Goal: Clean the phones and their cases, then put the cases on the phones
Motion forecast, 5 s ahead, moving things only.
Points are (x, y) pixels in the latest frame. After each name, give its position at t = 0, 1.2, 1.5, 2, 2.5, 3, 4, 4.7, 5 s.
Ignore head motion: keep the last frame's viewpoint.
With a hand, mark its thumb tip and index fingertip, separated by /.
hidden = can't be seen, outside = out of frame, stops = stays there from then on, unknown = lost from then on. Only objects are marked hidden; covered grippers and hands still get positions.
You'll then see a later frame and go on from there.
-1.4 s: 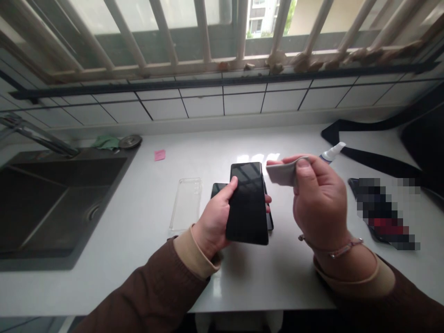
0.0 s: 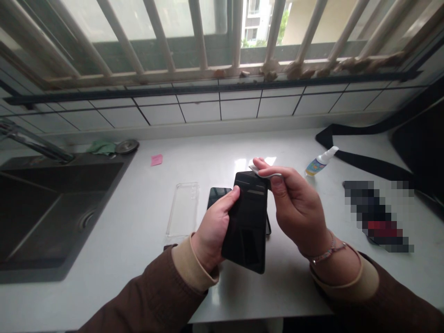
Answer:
black curved-edge smartphone: (247, 222) (249, 217) (238, 209) (224, 195) (245, 219) (224, 197) (220, 195) (223, 192) (244, 217)
gray cleaning cloth: (264, 173) (259, 169) (247, 188) (244, 219) (251, 180) (244, 218) (245, 200) (272, 174) (268, 183)
left hand: (240, 189)/(258, 190) (233, 185)/(269, 197) (224, 180)/(251, 179) (204, 178)/(236, 176) (231, 184)/(262, 191) (207, 179)/(235, 178) (196, 178)/(223, 175) (196, 171)/(231, 170) (229, 182)/(269, 204)
right hand: (273, 180)/(260, 175) (269, 179)/(257, 166) (246, 212)/(223, 206) (255, 205)/(240, 212) (261, 187)/(246, 181) (253, 218)/(237, 226) (250, 208)/(229, 194) (280, 169)/(268, 162) (268, 174)/(256, 172)

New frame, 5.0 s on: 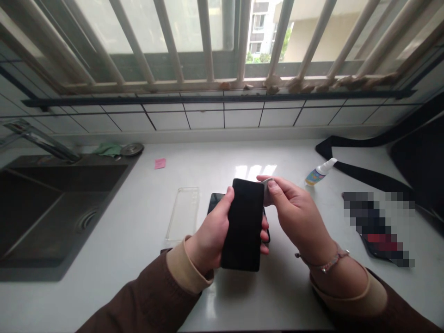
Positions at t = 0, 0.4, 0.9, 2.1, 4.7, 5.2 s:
black curved-edge smartphone: (244, 224) (251, 242) (249, 238) (239, 238) (223, 204) (229, 215)
gray cleaning cloth: (268, 191) (260, 188) (257, 189) (249, 193) (223, 244) (226, 248)
left hand: (231, 188)/(269, 211) (248, 203)/(278, 240) (241, 197)/(275, 232) (257, 205)/(263, 224) (237, 194)/(240, 194) unknown
right hand: (268, 182)/(257, 180) (270, 184)/(259, 178) (258, 191)/(251, 187) (257, 196)/(244, 191) (236, 266)/(222, 266) (234, 269)/(218, 268)

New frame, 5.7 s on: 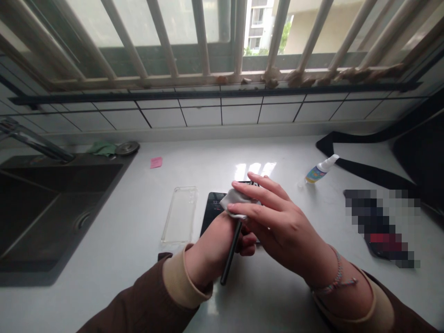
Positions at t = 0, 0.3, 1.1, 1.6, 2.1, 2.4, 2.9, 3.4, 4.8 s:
black curved-edge smartphone: (232, 229) (236, 238) (224, 211) (227, 214) (228, 214) (227, 216) (227, 215) (230, 220) (234, 230)
gray cleaning cloth: (237, 202) (248, 187) (267, 191) (273, 167) (267, 172) (252, 163) (248, 172) stops
small spray bottle: (320, 170) (320, 170) (320, 170) (320, 170) (320, 170) (320, 170) (315, 171) (312, 172) (229, 159)
right hand: (249, 217)/(231, 212) (259, 197)/(242, 188) (271, 181)/(270, 172) (270, 174)/(267, 166) (265, 177)/(266, 169) (256, 165)/(252, 162) (297, 154)/(295, 145) (312, 159)/(315, 160) (260, 142)/(259, 136)

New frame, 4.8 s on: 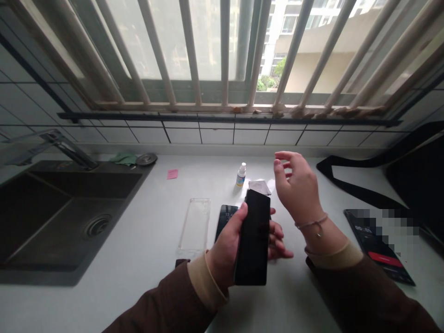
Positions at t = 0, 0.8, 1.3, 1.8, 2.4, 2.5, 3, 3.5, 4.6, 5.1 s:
black curved-edge smartphone: (254, 237) (251, 221) (256, 225) (254, 221) (259, 230) (263, 233) (243, 211) (234, 207) (240, 207) (266, 240)
black-rimmed phone case: hidden (267, 226) (272, 221) (271, 217) (262, 230) (265, 233) (245, 211) (236, 207) (241, 207) (266, 240)
left hand: (244, 202)/(277, 213) (239, 200)/(260, 205) (250, 201)/(256, 204) (248, 199)/(247, 206) (257, 205)/(261, 211) (260, 207)/(265, 214) (230, 190)/(241, 194) (214, 190)/(230, 188) (216, 192)/(232, 199) (258, 203)/(264, 221)
right hand: (274, 163)/(272, 158) (272, 205)/(274, 209) (271, 193)/(266, 190) (273, 190)/(268, 188) (267, 191)/(255, 203) (269, 189)/(255, 206) (259, 200)/(254, 230) (257, 205)/(269, 235) (265, 199)/(253, 225) (262, 193)/(256, 213)

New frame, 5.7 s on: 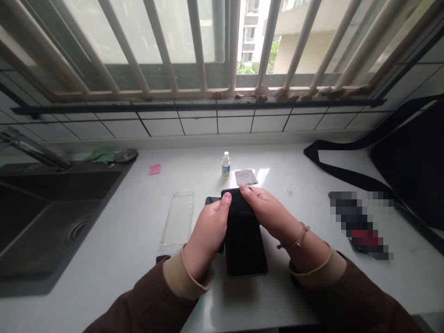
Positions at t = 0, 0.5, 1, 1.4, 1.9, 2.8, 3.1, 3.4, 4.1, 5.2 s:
black curved-edge smartphone: (244, 231) (244, 237) (250, 229) (253, 227) (255, 225) (269, 241) stops
black-rimmed phone case: (244, 231) (244, 237) (250, 229) (253, 227) (255, 225) (269, 241) stops
black smartphone with clock display: (212, 202) (212, 202) (212, 202) (212, 202) (212, 202) (226, 216) (235, 230) (253, 221) (234, 207) (240, 198)
clear phone case: (178, 218) (178, 218) (178, 218) (178, 218) (178, 218) (178, 218) (178, 218) (178, 218) (178, 218) (220, 232)
left hand: (234, 193)/(242, 213) (232, 192)/(241, 206) (231, 193)/(232, 213) (233, 195)/(235, 209) (227, 209)/(218, 204) (232, 213)/(221, 195) (243, 208)/(227, 192) (237, 196)/(236, 196) (218, 183)/(218, 191) (203, 198)/(209, 193)
right hand: (237, 186)/(238, 206) (234, 190)/(230, 202) (228, 206)/(229, 184) (229, 220)/(230, 188) (238, 212)/(240, 186) (239, 210)/(245, 193) (239, 208)/(245, 193) (240, 202)/(243, 191) (231, 203)/(217, 196) (239, 189)/(224, 188)

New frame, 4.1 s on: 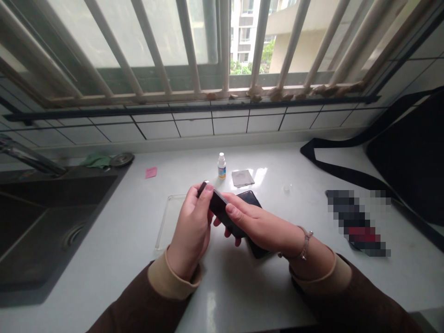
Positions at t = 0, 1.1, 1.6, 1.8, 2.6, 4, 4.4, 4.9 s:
black smartphone with clock display: (223, 211) (228, 201) (226, 206) (224, 209) (233, 233) (235, 238) (236, 239) (226, 246)
clear phone case: (169, 220) (215, 234) (215, 225) (215, 230) (220, 236) (222, 241) (221, 240) (219, 245)
left hand: (211, 185)/(212, 193) (199, 201)/(205, 195) (207, 185)/(208, 193) (209, 183)/(212, 195) (218, 189)/(225, 191) (229, 196)/(230, 212) (230, 197)/(231, 212) (227, 194)/(237, 213)
right hand: (224, 206)/(211, 199) (233, 191)/(218, 190) (230, 203)/(223, 188) (227, 208)/(221, 188) (234, 185)/(234, 211) (234, 187)/(242, 218) (233, 189)/(245, 220) (233, 190)/(248, 232)

